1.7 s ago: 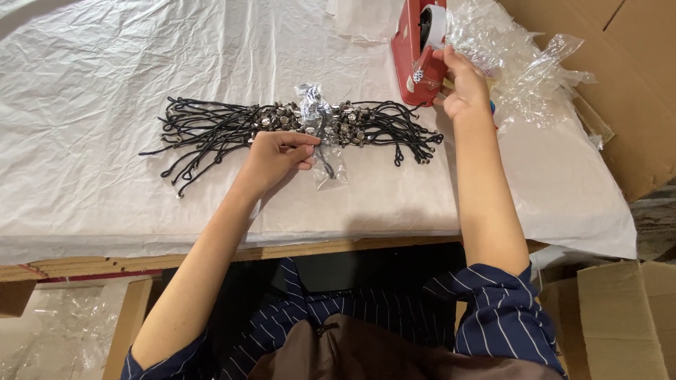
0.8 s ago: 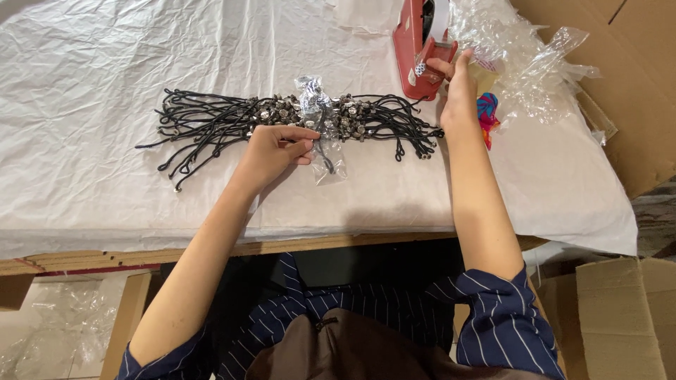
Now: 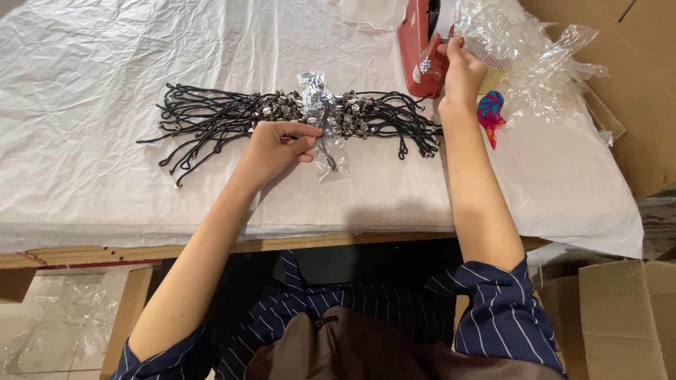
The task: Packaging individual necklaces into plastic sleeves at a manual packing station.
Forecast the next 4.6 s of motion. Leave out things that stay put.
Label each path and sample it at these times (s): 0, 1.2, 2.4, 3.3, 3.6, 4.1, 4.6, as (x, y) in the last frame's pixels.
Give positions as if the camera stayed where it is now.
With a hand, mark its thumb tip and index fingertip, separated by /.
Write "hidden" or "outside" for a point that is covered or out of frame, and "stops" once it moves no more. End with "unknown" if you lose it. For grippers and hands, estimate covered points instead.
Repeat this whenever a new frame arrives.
left hand: (315, 141)/(322, 134) (314, 141)/(323, 134) (314, 143)/(323, 134) (313, 142)/(320, 134) (313, 142)/(321, 135) (314, 140)/(322, 118) (313, 137)/(319, 118)
right hand: (454, 36)/(439, 47) (455, 38)/(440, 48) (454, 42)/(438, 55) (449, 43)/(432, 53) (440, 54)/(429, 58) (405, 47)/(345, 90) (358, 85)/(319, 125)

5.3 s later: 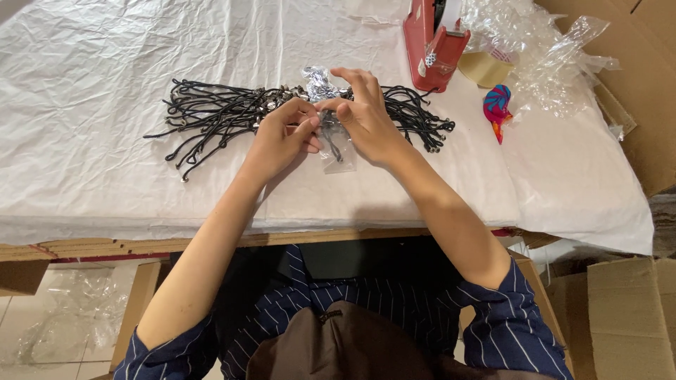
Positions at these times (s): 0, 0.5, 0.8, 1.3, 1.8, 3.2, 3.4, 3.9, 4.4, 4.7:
left hand: (317, 118)/(319, 119) (318, 118)/(315, 122) (330, 135)/(312, 112) (323, 136)/(310, 114) (318, 134)/(308, 115) (318, 138)/(308, 118) stops
right hand: (340, 107)/(314, 106) (326, 106)/(332, 110) (342, 86)/(344, 91) (343, 91)/(349, 88) (331, 116)/(334, 90) (319, 127)/(335, 121) (318, 127)/(335, 102) (316, 116)/(333, 90) (322, 106)/(341, 79) (318, 118)/(337, 80)

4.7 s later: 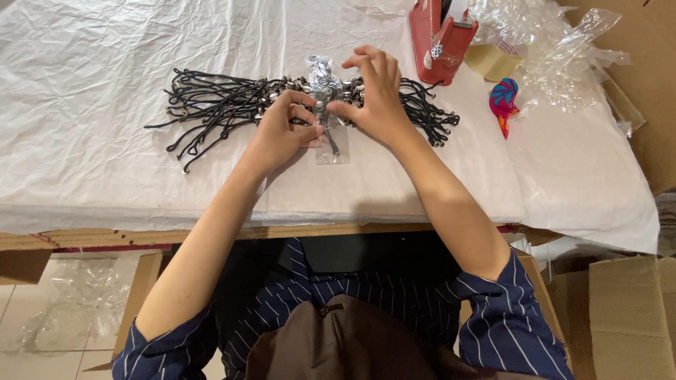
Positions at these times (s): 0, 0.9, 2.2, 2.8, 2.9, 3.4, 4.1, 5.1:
necklace in clear plastic sleeve: (326, 111) (328, 111) (178, 99) (102, 129) (83, 134) outside outside outside
left hand: (319, 130)/(313, 108) (323, 126)/(315, 106) (139, 76)/(141, 55) (56, 77)/(70, 65) (32, 76)/(56, 63) outside outside (54, 114)/(23, 101)
right hand: (323, 109)/(343, 70) (360, 95)/(340, 91) (283, 103)/(277, 99) (247, 166)/(250, 166) (243, 169)/(244, 170) (250, 172)/(242, 170) (264, 179)/(256, 182) (286, 170)/(277, 171)

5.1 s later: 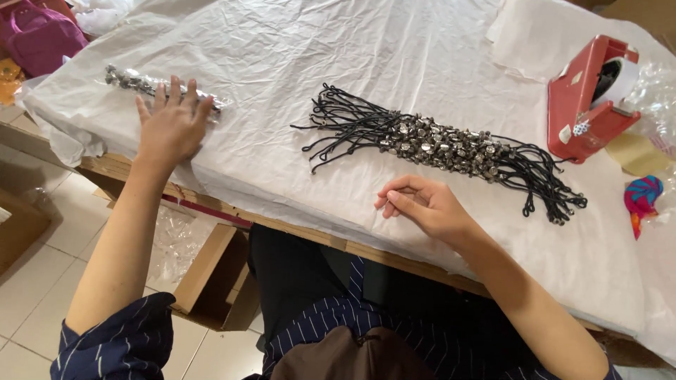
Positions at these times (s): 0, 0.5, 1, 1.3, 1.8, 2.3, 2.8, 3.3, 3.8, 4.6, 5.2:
necklace in clear plastic sleeve: (164, 91) (258, 115) stops
black cord necklace with silver beads: hidden hidden hidden hidden (495, 137) (509, 124) (520, 123) (493, 124) (469, 132) (452, 207) (454, 209)
left hand: (215, 99)/(193, 83) (187, 103)/(154, 76) (381, 140)/(379, 125) (439, 140)/(434, 136) (468, 158)/(469, 143) (467, 135)/(474, 119) (430, 79)/(441, 73) (411, 49)/(419, 46) (384, 39)/(389, 28) (446, 102)/(453, 90) (485, 129)/(501, 113)
right hand: (392, 195)/(381, 194) (428, 197)/(419, 194) (604, 90)/(596, 91) (486, 163)/(490, 156) (530, 135)/(530, 134) (609, 115)/(604, 118) (613, 116)/(619, 120) (577, 141)/(586, 119) (604, 116)/(601, 105) (540, 132)/(533, 122) (502, 137)/(509, 127)

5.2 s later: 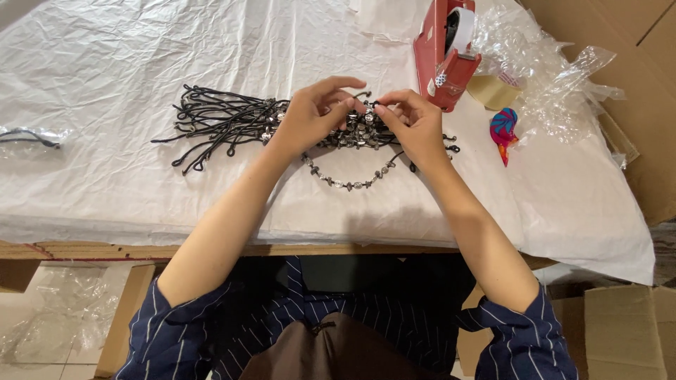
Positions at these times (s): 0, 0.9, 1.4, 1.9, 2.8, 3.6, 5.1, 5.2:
left hand: (351, 102)/(362, 84) (361, 112)/(366, 106) (364, 121)/(367, 110) (362, 122)/(366, 113) (358, 112)/(359, 97) (363, 119)/(364, 106) (365, 123)/(371, 112) (366, 127)/(372, 113)
right hand: (378, 107)/(381, 97) (371, 117)/(374, 108) (369, 120)/(372, 112) (370, 119)/(369, 113) (363, 128)/(363, 106) (364, 124)/(367, 116) (371, 121)/(374, 110) (370, 121)/(373, 110)

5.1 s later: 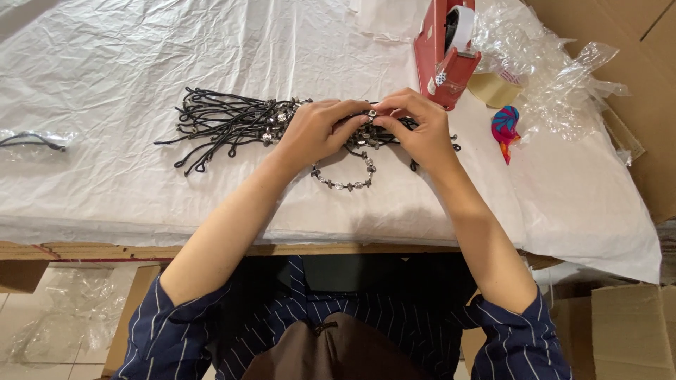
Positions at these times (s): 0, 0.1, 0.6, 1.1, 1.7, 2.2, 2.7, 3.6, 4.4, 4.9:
black cord necklace with silver beads: (349, 187) (348, 186) (347, 186) (347, 186) (355, 192) (364, 132) (356, 98) (384, 70) (374, 109) (376, 108)
left hand: (366, 120)/(372, 108) (366, 123)/(372, 109) (367, 116)/(370, 105) (363, 116)/(369, 107) (340, 69)/(350, 74) outside outside (261, 32)/(265, 31) (355, 83)/(344, 57) (385, 111)/(392, 94)
right hand: (371, 117)/(375, 106) (370, 117)/(373, 107) (372, 115)/(377, 108) (369, 116)/(371, 104) (355, 138)/(362, 135) (350, 146)/(353, 143) (370, 118)/(373, 98) (417, 78)/(416, 67) (390, 94)/(387, 87) (386, 98)/(382, 95)

